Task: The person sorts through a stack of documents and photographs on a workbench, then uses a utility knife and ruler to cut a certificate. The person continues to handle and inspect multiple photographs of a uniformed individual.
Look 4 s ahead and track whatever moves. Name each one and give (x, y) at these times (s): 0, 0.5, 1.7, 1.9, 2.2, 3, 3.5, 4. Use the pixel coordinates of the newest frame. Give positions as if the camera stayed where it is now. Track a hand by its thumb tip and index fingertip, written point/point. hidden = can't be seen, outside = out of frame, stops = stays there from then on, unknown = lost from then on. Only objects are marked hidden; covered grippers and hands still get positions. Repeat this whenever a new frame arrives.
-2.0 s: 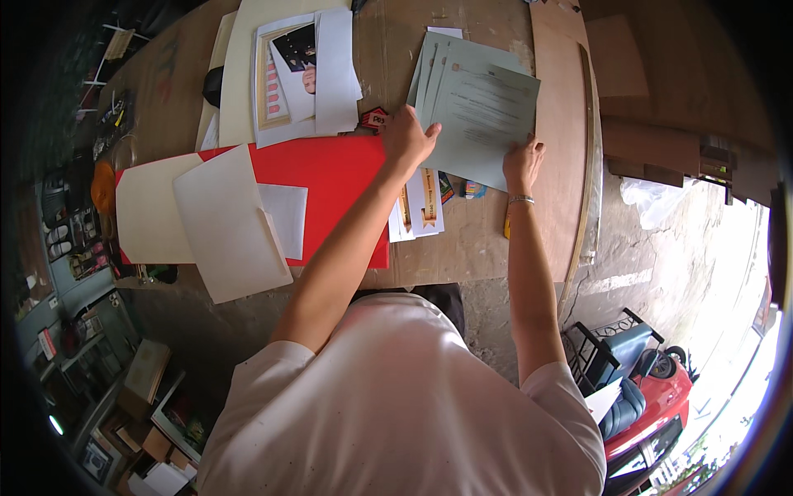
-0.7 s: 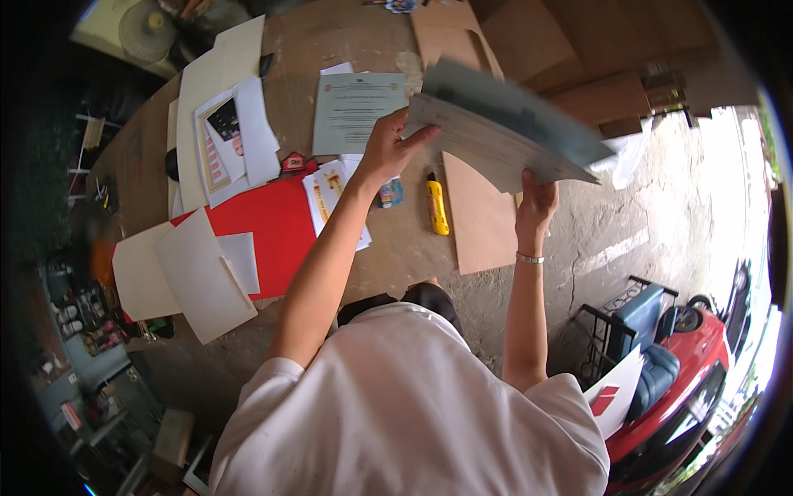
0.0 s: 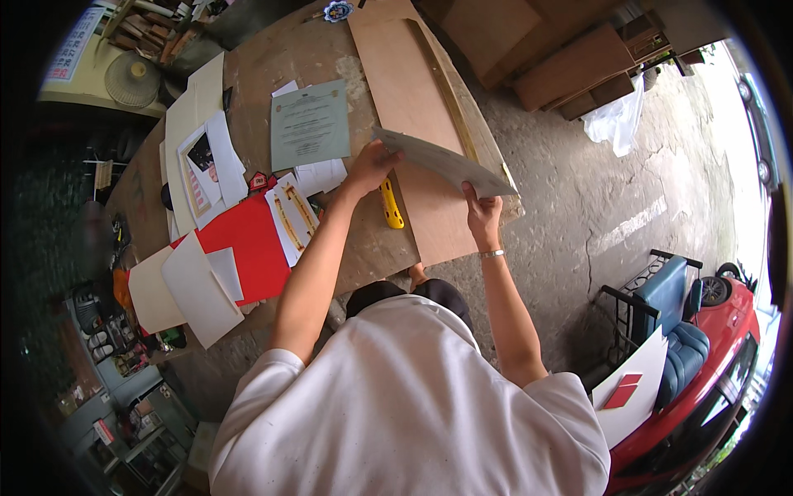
stack of green certificates: (444, 161) (447, 161) (276, 221) (316, 201) (427, 185) (442, 180) (442, 175) (447, 187)
yellow utility knife: (390, 203) (390, 203) (389, 185) (479, 206) (528, 215) (519, 203) (524, 191) (508, 260)
left hand: (401, 153)/(403, 142) (404, 155)/(401, 144) (237, 209)/(241, 199) (294, 167)/(305, 161) (442, 147)/(447, 150) (394, 186)/(380, 183) (395, 176)/(393, 170) (399, 146)/(407, 135)
right hand: (466, 184)/(468, 182) (468, 180)/(468, 178) (396, 201)/(407, 187) (467, 213)/(477, 211) (509, 206)/(503, 202) (500, 202)/(502, 203) (506, 186)/(505, 184) (496, 239)/(499, 240)

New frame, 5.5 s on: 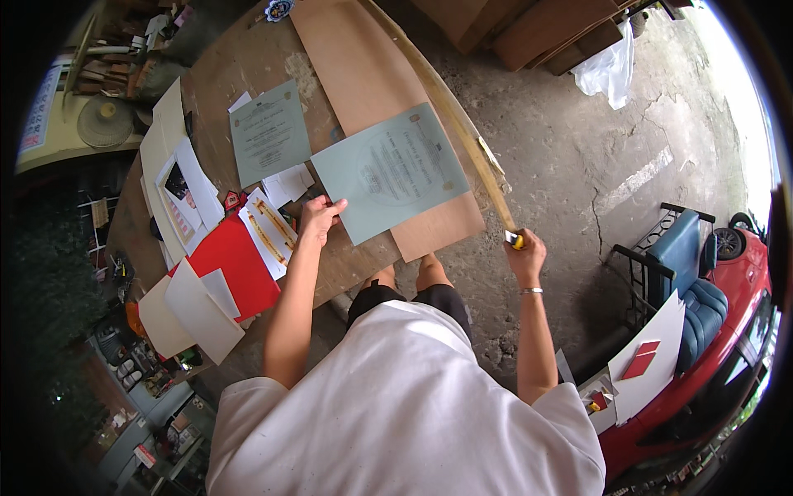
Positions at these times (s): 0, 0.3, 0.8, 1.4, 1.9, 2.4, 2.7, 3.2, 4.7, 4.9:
stack of green certificates: (390, 171) (418, 154) (426, 151) stops
yellow utility knife: (517, 241) (506, 260) (443, 279) (443, 280) (442, 282) (442, 285) (442, 285) (442, 285) (442, 279) (455, 246)
long brass-colored ruler: (461, 130) (454, 124) (375, 152) (379, 153) (377, 153) (378, 153) (379, 155) (381, 158) (395, 175) (398, 186)
left hand: (347, 200)/(344, 197) (376, 181)/(373, 182) (382, 179)/(378, 183) (384, 179)/(377, 181) (383, 180)/(367, 177) (381, 180)/(368, 154) (382, 183)/(372, 150) (395, 194)/(374, 149) (402, 201)/(376, 152) (403, 200)/(378, 151)
right hand: (507, 240)/(516, 240) (499, 256)/(508, 258) (436, 280)/(447, 277) (438, 276)/(450, 279) (438, 279)/(448, 279) (438, 283)/(448, 282) (440, 283)/(448, 282) (439, 283)/(448, 283) (440, 280)/(448, 253) (446, 248)/(454, 231)

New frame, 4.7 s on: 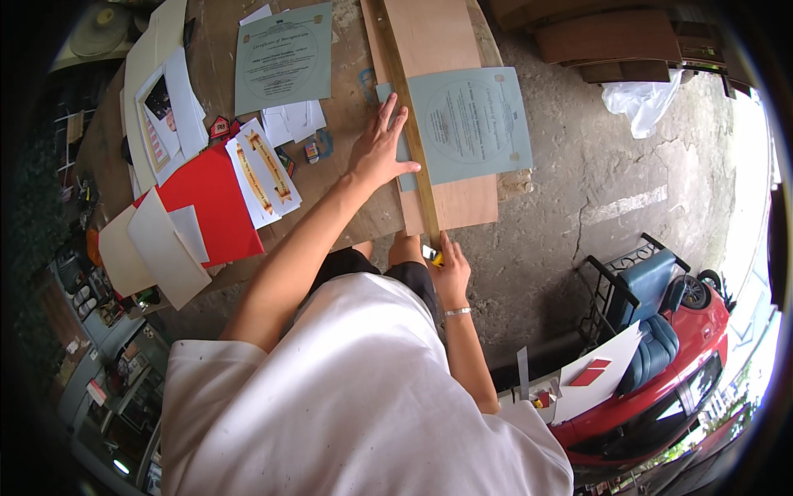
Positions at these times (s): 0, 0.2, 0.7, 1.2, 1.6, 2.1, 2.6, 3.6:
yellow utility knife: (436, 258) (464, 231) (416, 90) (417, 99) (432, 170) (451, 195) (419, 96) (440, 213)
right hand: (433, 258)/(448, 232) (453, 231)/(466, 216) (414, 102)/(420, 81) (415, 106)/(418, 91) (431, 173)/(432, 154) (444, 190)/(446, 169) (416, 101)/(419, 86) (442, 220)/(442, 197)

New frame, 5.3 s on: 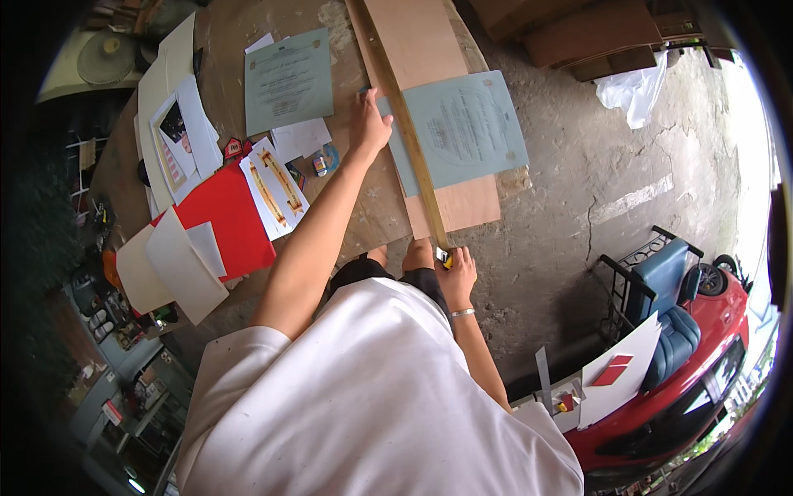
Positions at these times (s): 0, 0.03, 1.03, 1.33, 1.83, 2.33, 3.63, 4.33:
yellow utility knife: (446, 260) (447, 260) (416, 177) stops
long brass-colored ruler: (408, 133) (408, 132) (440, 118) (440, 118) (440, 118) (440, 118) (440, 118) (510, 104)
green paper strips: hidden hidden (331, 238) (326, 249) (306, 215) (291, 211) (335, 182) (335, 182)
left hand: (390, 113)/(373, 86) (390, 114)/(373, 87) (282, 178)/(339, 179) (288, 224)/(346, 209) (284, 191)/(320, 179) (302, 206)/(300, 177) (344, 184)/(325, 170) (478, 99)/(466, 63)
right hand: (441, 257)/(451, 250) (441, 260)/(450, 252) (422, 191)/(425, 169) (386, 219)/(391, 197) (332, 253)/(340, 229) (319, 239)/(316, 227) (462, 209)/(479, 207) (515, 243)/(521, 247)

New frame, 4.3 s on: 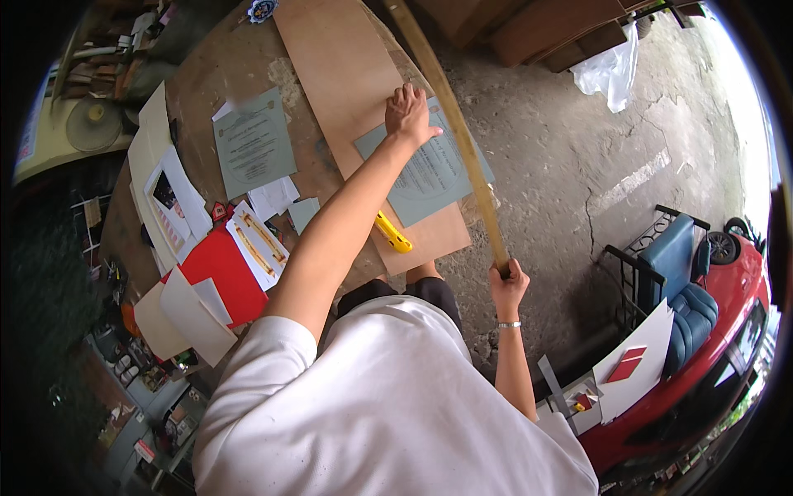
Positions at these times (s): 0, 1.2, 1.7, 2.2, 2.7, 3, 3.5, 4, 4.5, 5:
stack of green certificates: (424, 164) (256, 144) (256, 143) (251, 134) (237, 206) (244, 157) (237, 167) (257, 154) (272, 248) (226, 369)
long brass-colored ruler: (461, 134) (413, 115) (385, 92) stops
stack of uniformed man photographs: (166, 198) (166, 198) (166, 198) (166, 198) (166, 198) (166, 198) (170, 196) (168, 198) (130, 297) (184, 338)
left hand: (436, 130)/(418, 95) (225, 134)/(217, 135) (250, 147)/(233, 153) (237, 150)/(234, 147) (220, 249)/(219, 240) (191, 210)/(186, 222) (204, 194)/(185, 220) (184, 201)/(170, 209) (127, 294)/(123, 272) (170, 323)/(172, 290)
right hand: (494, 268)/(501, 270) (457, 259)/(466, 266) (307, 142)/(328, 123) (308, 122)/(329, 106) (282, 176)/(280, 165) (294, 140)/(294, 127) (283, 158)/(293, 140) (308, 151)/(320, 131) (319, 221)/(320, 207) (257, 284)/(244, 251)

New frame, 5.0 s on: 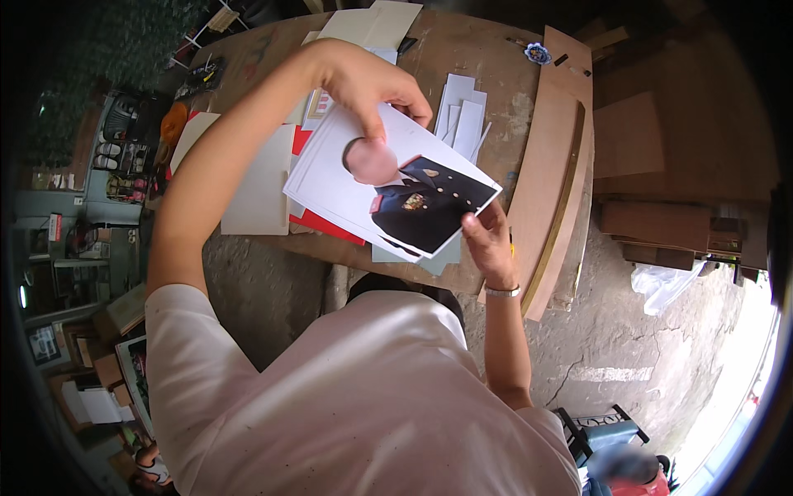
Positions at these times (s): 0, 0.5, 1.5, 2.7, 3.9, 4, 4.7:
stack of uniformed man photographs: (390, 181) (484, 197) (442, 214) (433, 223) (430, 229) (430, 229) (428, 217)
left hand: (374, 154)/(404, 138) (363, 162)/(392, 171) (407, 226)/(409, 224) (405, 233)/(405, 222) (401, 238)/(400, 227) (401, 235)/(400, 225) (399, 230)/(398, 217)
right hand: (466, 217)/(463, 185) (501, 238)/(503, 218) (512, 250)/(555, 189) (475, 228)/(506, 185) (459, 248)/(474, 211) (460, 248)/(474, 210) (457, 259)/(466, 218)

